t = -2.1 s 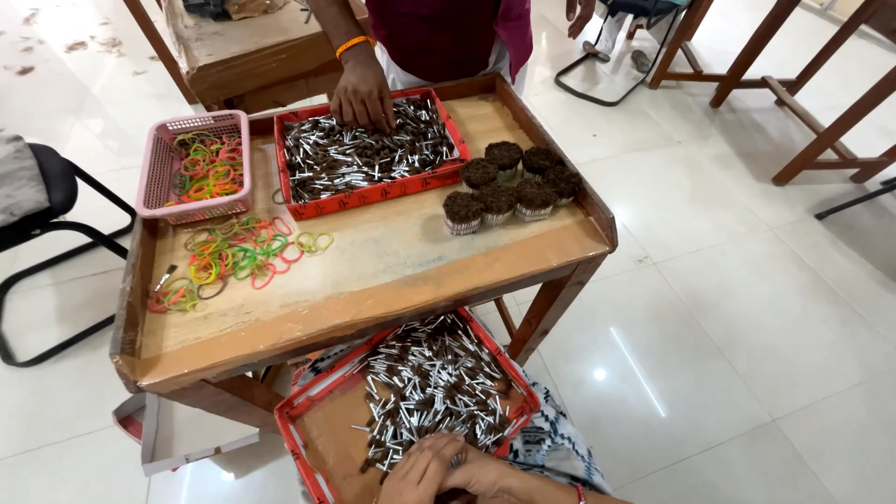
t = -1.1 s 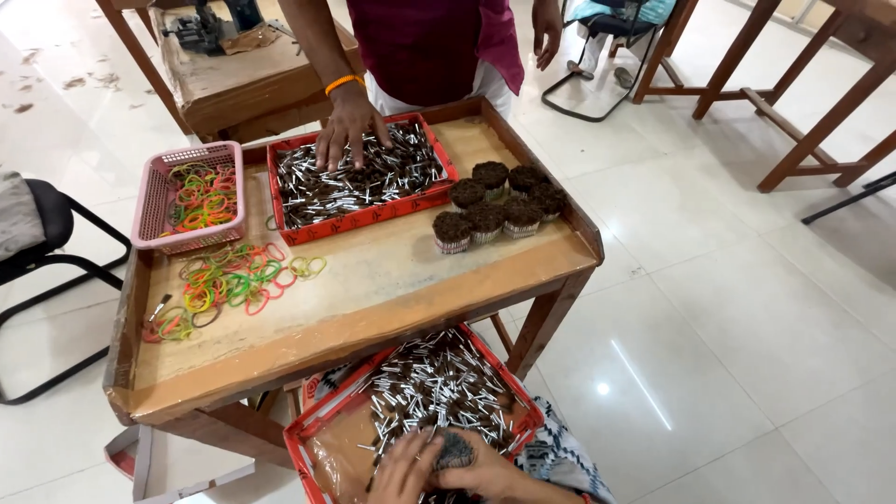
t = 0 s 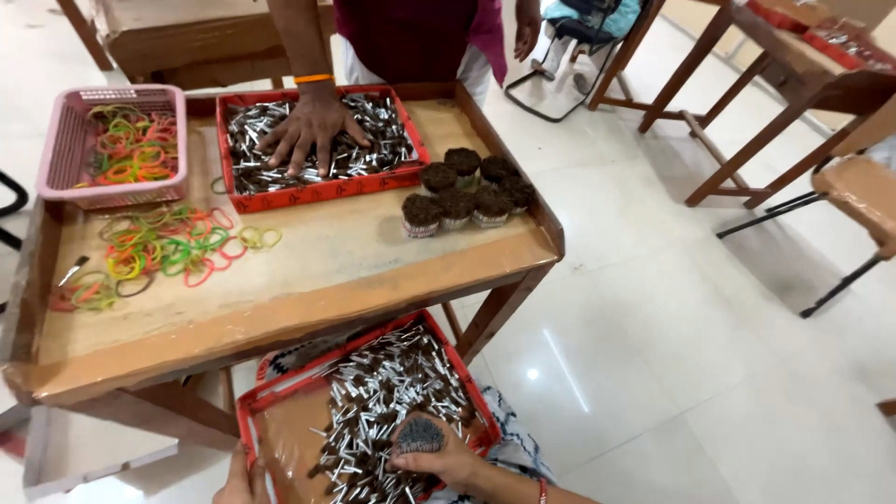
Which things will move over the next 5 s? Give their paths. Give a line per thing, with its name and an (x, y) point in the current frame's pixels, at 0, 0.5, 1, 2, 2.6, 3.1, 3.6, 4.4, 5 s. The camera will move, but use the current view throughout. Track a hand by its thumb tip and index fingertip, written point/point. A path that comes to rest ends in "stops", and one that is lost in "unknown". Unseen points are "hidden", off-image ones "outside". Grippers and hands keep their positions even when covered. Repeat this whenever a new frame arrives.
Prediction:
bundle of metal-ferrule brush heads: (417, 440) (392, 443) (432, 464) (419, 413) (422, 417) (422, 422) (451, 398) (448, 392) hidden
right hand: (402, 457)/(399, 437) (391, 453)/(384, 430) (414, 479)/(398, 451) (414, 407)/(403, 396) (411, 416)/(394, 395) (408, 428)/(400, 409) (436, 403)/(430, 388) (437, 395)/(430, 378) unknown

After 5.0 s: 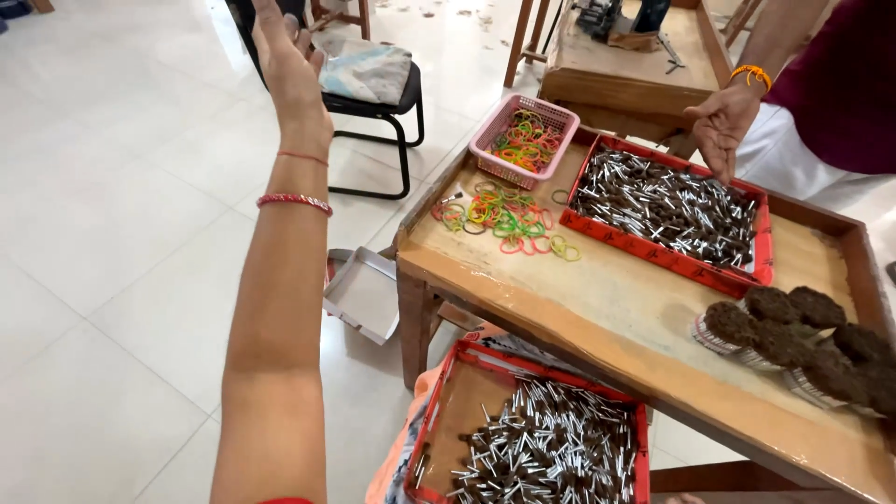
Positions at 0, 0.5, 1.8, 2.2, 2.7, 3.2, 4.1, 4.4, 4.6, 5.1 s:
red tray partly filled with brush heads: (529, 442) (529, 442) (529, 442) (529, 442) (529, 442) (529, 442) (529, 442) (529, 442) (550, 443) (541, 431)
left hand: (256, 14)/outside (432, 58)/outside (765, 287)/(878, 280) (831, 354)/outside (865, 404)/(894, 289) outside outside (627, 461)/outside (535, 395)/(568, 396) (598, 349)/(607, 291)

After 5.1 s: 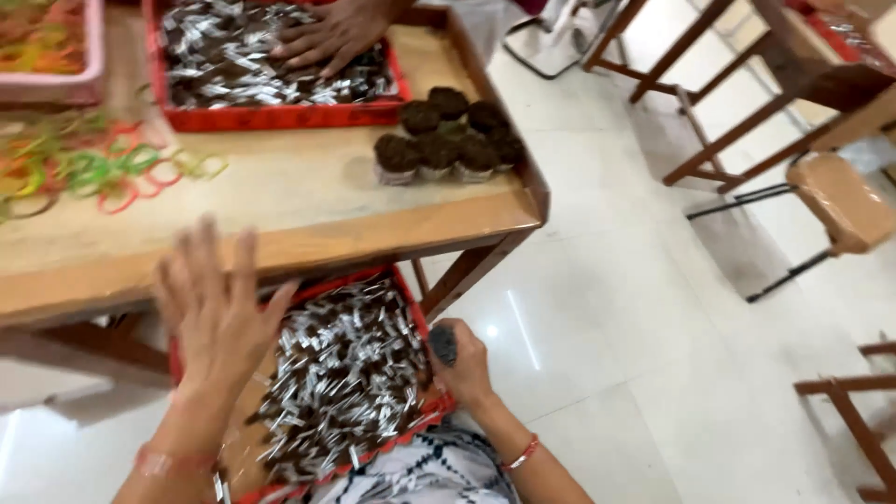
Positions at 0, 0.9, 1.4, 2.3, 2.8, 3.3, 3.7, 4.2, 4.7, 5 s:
bundle of metal-ferrule brush heads: (442, 344) (411, 433) (429, 397) (375, 405) (399, 402) (388, 391) (377, 408) (375, 410) (374, 412) (389, 403)
red tray partly filled with brush heads: (319, 381) (333, 398) stops
left hand: (290, 285)/(246, 232) (404, 476)/(407, 417) (276, 385)/(272, 378) (344, 432)/(337, 409) (313, 422)/(305, 416) (321, 433)/(324, 421) (350, 433)/(356, 409) (337, 420)/(332, 400) (330, 415)/(330, 387) (335, 440)/(328, 419)
right hand: (426, 350)/(435, 331) (396, 453)/(386, 427) (411, 410)/(410, 394) (361, 416)/(357, 399) (383, 409)/(382, 395) (372, 397)/(372, 388) (359, 433)/(358, 408) (361, 428)/(357, 405) (361, 440)/(355, 411) (376, 412)/(370, 395)

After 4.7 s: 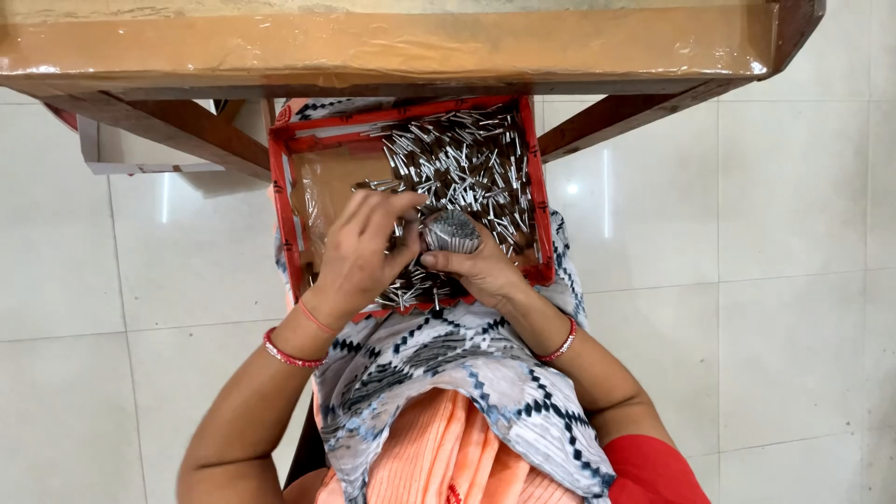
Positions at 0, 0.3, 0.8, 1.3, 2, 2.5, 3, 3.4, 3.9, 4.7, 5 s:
bundle of metal-ferrule brush heads: (449, 235) (468, 231) (470, 229) (483, 223) (468, 232) (462, 236) (464, 254) (476, 233) (497, 234) (490, 232) (465, 230)
left hand: (410, 228)/(419, 197) (409, 256)/(408, 233) (343, 239)/(339, 227) (405, 248)/(388, 234) (425, 252)/(414, 219) (434, 256)/(441, 238) (423, 257)/(425, 207) (396, 217)/(392, 199) (428, 218)/(440, 200) (396, 218)/(389, 209) (432, 250)/(424, 232)
right hand: (430, 259)/(429, 226) (452, 236)/(448, 215) (451, 237)/(452, 219) (463, 226)/(465, 213) (445, 244)/(446, 224) (457, 247)/(448, 232) (448, 276)/(442, 256) (457, 240)/(457, 228) (484, 233)/(482, 220) (472, 238)/(473, 221) (447, 237)/(451, 217)

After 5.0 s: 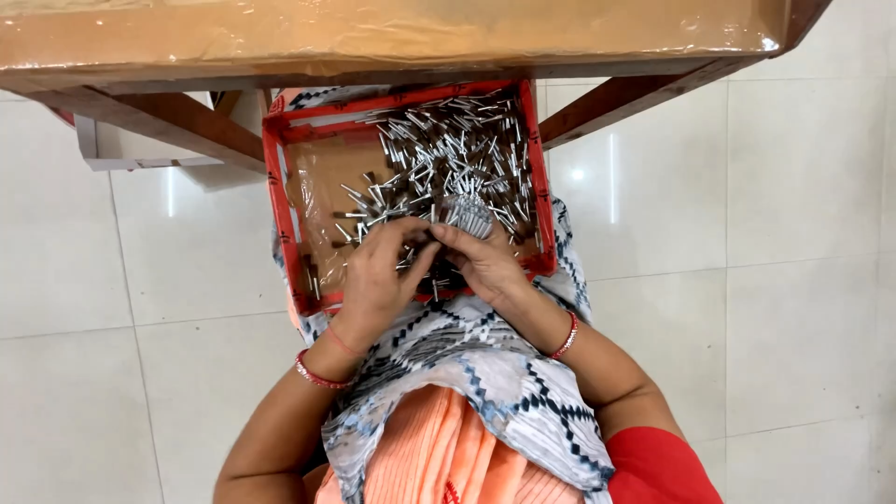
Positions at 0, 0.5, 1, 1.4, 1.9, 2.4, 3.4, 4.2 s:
bundle of metal-ferrule brush heads: (463, 221) (463, 230) (460, 227) (455, 230) (463, 222) (486, 202) (466, 227) (472, 219)
left hand: (428, 243)/(420, 226) (429, 233)/(434, 198) (408, 230)/(408, 216) (424, 240)/(434, 205) (448, 265)/(439, 218) (453, 254)/(447, 238) (346, 223)/(343, 207) (373, 246)/(366, 234)
right hand: (446, 229)/(449, 209) (442, 251)/(445, 212) (444, 242)/(439, 222) (433, 251)/(438, 214) (450, 233)/(441, 223) (473, 205)/(462, 199) (445, 241)/(444, 224) (454, 228)/(455, 215)

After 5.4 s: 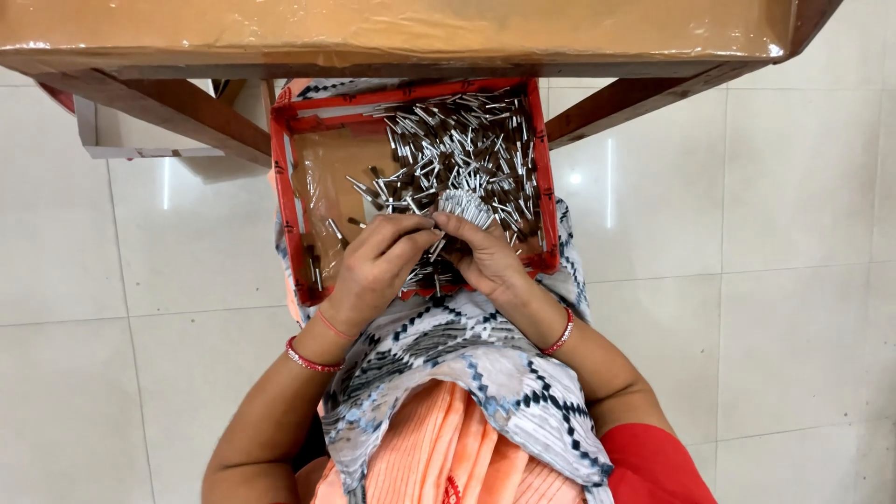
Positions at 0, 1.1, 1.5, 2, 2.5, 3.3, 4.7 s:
left hand: (422, 245)/(431, 233) (425, 228)/(423, 214) (439, 227)/(439, 180) (367, 225)/(370, 201) (393, 232)/(389, 210) (364, 282)/(366, 258) (407, 223)/(402, 214)
right hand: (447, 218)/(445, 205) (456, 207)/(458, 188) (441, 231)/(440, 205) (451, 240)/(444, 214) (430, 227)/(427, 214) (440, 227)/(440, 213) (452, 206)/(451, 196)

